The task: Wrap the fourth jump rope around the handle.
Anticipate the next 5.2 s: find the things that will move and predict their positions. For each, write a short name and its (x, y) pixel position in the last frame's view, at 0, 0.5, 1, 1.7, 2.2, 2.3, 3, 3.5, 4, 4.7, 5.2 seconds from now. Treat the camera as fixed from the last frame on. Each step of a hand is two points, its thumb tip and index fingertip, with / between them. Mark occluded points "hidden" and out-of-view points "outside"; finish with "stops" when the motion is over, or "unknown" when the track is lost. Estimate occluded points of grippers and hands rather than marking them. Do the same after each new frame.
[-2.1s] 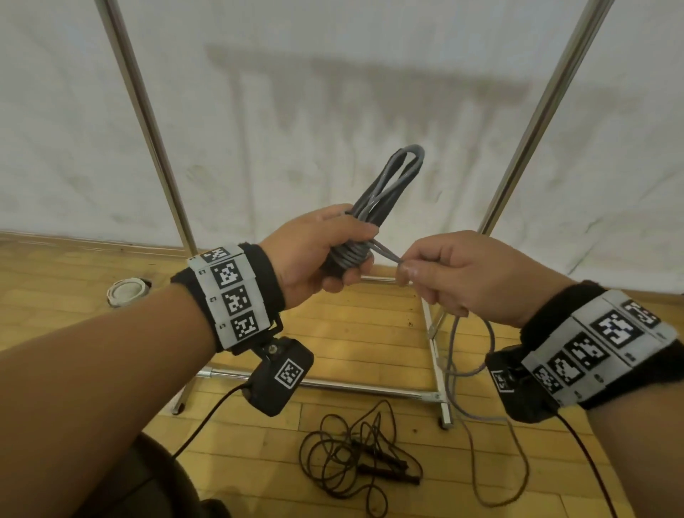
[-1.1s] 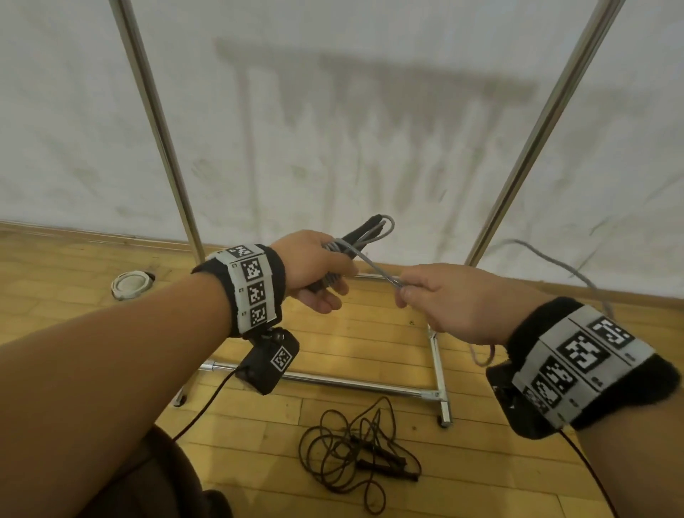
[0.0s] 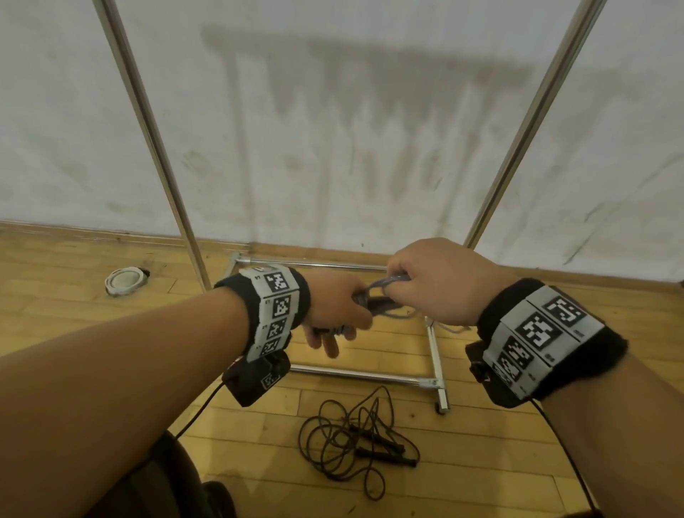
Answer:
gray jump rope with black handles: (370, 303) (356, 246) (365, 245) (355, 270) (340, 240) (337, 241) (378, 308) (344, 253) (336, 245) (367, 283) (362, 254)
left hand: (370, 322)/(366, 317) (380, 223)/(369, 252) (380, 224)/(382, 254) (357, 279)/(354, 283) (357, 211)/(352, 235) (353, 212)/(352, 234) (381, 331)/(370, 323) (352, 273)/(346, 272) (366, 218)/(358, 245) (374, 298)/(374, 291) (392, 223)/(392, 235)
right hand: (382, 281)/(397, 297) (390, 262)/(388, 283) (391, 270)/(394, 293) (370, 278)/(378, 292) (376, 256)/(381, 280) (380, 256)/(386, 278) (400, 316)/(402, 319) (360, 265)/(373, 281) (382, 259)/(388, 281) (384, 279)/(390, 289) (403, 237)/(408, 262)

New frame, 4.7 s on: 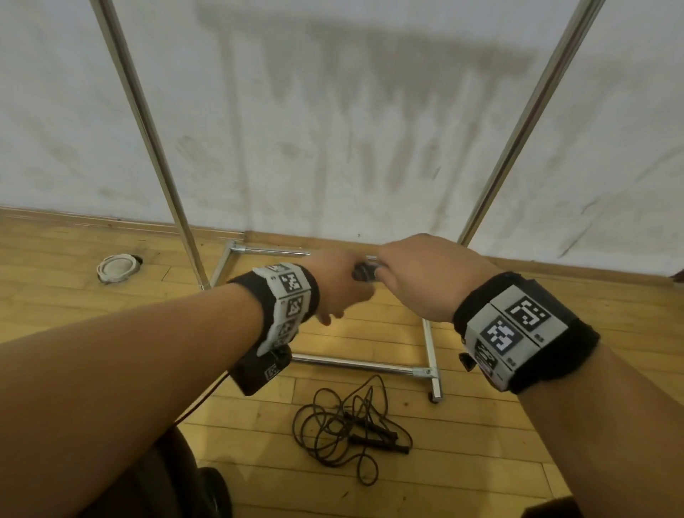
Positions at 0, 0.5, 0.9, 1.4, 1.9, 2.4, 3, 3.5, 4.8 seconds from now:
gray jump rope with black handles: (363, 271) (359, 241) (361, 235) (376, 294) (355, 247) (356, 231) (376, 242) (368, 226) (370, 227)
left hand: (370, 286)/(371, 280) (390, 209)/(390, 222) (376, 200)/(383, 224) (399, 296)/(387, 297) (376, 219)/(379, 235) (368, 203)/(377, 221) (391, 214)/(400, 217) (373, 192)/(387, 207) (379, 190)/(382, 210)
right hand: (381, 267)/(386, 277) (402, 224)/(406, 250) (418, 217)/(400, 231) (392, 251)/(387, 248) (431, 202)/(420, 200) (437, 181)/(419, 173) (405, 192)/(394, 203) (407, 198)/(410, 177) (397, 199)/(398, 179)

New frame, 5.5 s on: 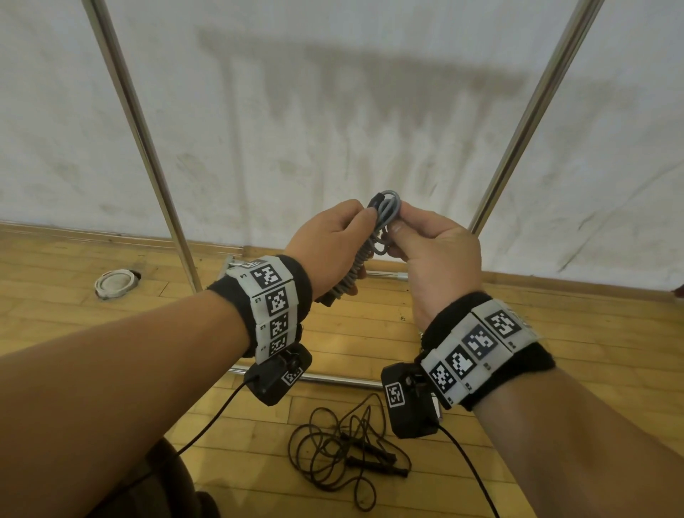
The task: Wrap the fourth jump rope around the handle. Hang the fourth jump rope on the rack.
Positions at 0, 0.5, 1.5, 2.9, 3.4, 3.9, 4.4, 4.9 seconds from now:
gray jump rope with black handles: (366, 251) (353, 286) (337, 300) (381, 240) (385, 253) (358, 285) (377, 290) (339, 247)
left hand: (371, 211)/(370, 236) (376, 253)/(363, 276) (386, 292)/(367, 297) (406, 235)/(404, 248) (405, 250)/(393, 264) (382, 228)/(400, 235) (396, 240)/(387, 242) (350, 180)/(341, 178)
right hand: (391, 221)/(390, 201) (383, 252)/(374, 246) (382, 243)/(384, 260) (414, 195)/(421, 224) (451, 180)/(461, 207) (423, 194)/(412, 209) (384, 223)/(389, 219) (363, 153)/(358, 153)

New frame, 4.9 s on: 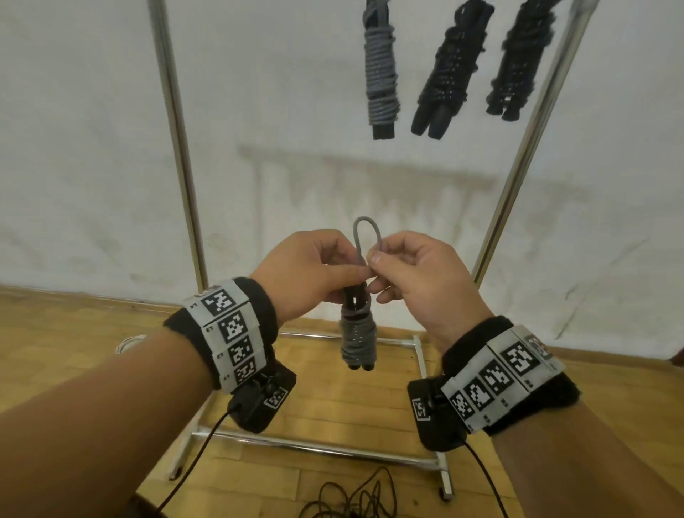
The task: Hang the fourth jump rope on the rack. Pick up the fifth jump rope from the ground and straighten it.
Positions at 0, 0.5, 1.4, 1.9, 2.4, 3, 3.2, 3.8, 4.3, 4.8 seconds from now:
gray jump rope with black handles: (358, 324) (308, 193) (321, 63) (321, 94) (318, 97) hidden hidden hidden hidden hidden
black jump rope: (353, 500) (353, 500) (353, 500) (353, 500) (353, 500) (353, 500) (353, 500) (389, 489) (388, 444) (381, 459)
left hand: (365, 274)/(360, 274) (322, 76)/(315, 81) outside outside (332, 266)/(332, 275) (355, 515)/outside outside outside (385, 435)/(387, 434) (367, 419)/(371, 410)
right hand: (375, 257)/(371, 256) (339, 62)/(329, 96) outside outside/(327, 18) (349, 237)/(352, 251) (386, 481)/(392, 494) (394, 501)/(401, 513) outside (391, 496)/(379, 484) (391, 484)/(401, 500)

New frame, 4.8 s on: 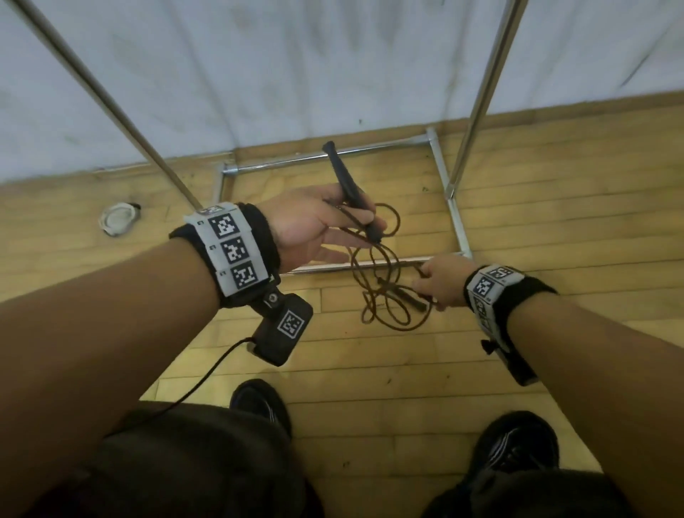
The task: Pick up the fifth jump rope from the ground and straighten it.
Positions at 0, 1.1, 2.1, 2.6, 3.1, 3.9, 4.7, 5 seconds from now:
black jump rope: (379, 262) (372, 304) (344, 293) (385, 306) (372, 281) (390, 258) (399, 218) (352, 102)
left hand: (366, 222)/(371, 212) (310, 248)/(331, 243) outside/(309, 43) (322, 81)/(339, 101) (344, 145)/(334, 152) (231, 54)/(235, 57) outside/(272, 33) outside
right hand: (409, 284)/(422, 296) (418, 162)/(413, 172) (336, 184)/(329, 214) (421, 226)/(435, 247) (339, 131)/(333, 153) (438, 224)/(458, 252) (392, 116)/(389, 144) (436, 194)/(454, 219)

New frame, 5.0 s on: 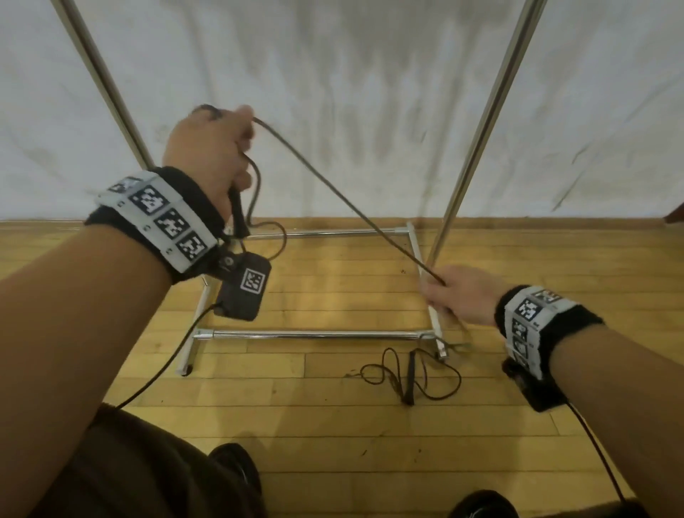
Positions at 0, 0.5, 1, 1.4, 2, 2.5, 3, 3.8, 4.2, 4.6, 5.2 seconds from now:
black jump rope: (363, 219) (382, 317) (377, 327) (360, 278) (369, 310) (401, 328) (356, 223) (359, 300) (328, 279) (359, 316) (326, 278)
left hand: (252, 120)/(250, 128) (361, 209)/(363, 204) (383, 218)/(373, 223) (300, 150)/(292, 165) (282, 189)/(281, 185) (387, 208)/(373, 229) (255, 146)/(258, 164) (327, 162)/(323, 185) (260, 152)/(263, 173) (367, 232)/(378, 233) (283, 134)/(280, 153)
right hand: (417, 284)/(430, 305) (395, 266)/(398, 281) (399, 233)/(406, 255) (420, 273)/(428, 294) (437, 262)/(440, 283) (401, 225)/(405, 247) (440, 281)/(454, 310) (411, 239)/(419, 265) (448, 275)/(464, 306) (402, 252)/(410, 274) (426, 255)/(431, 280)

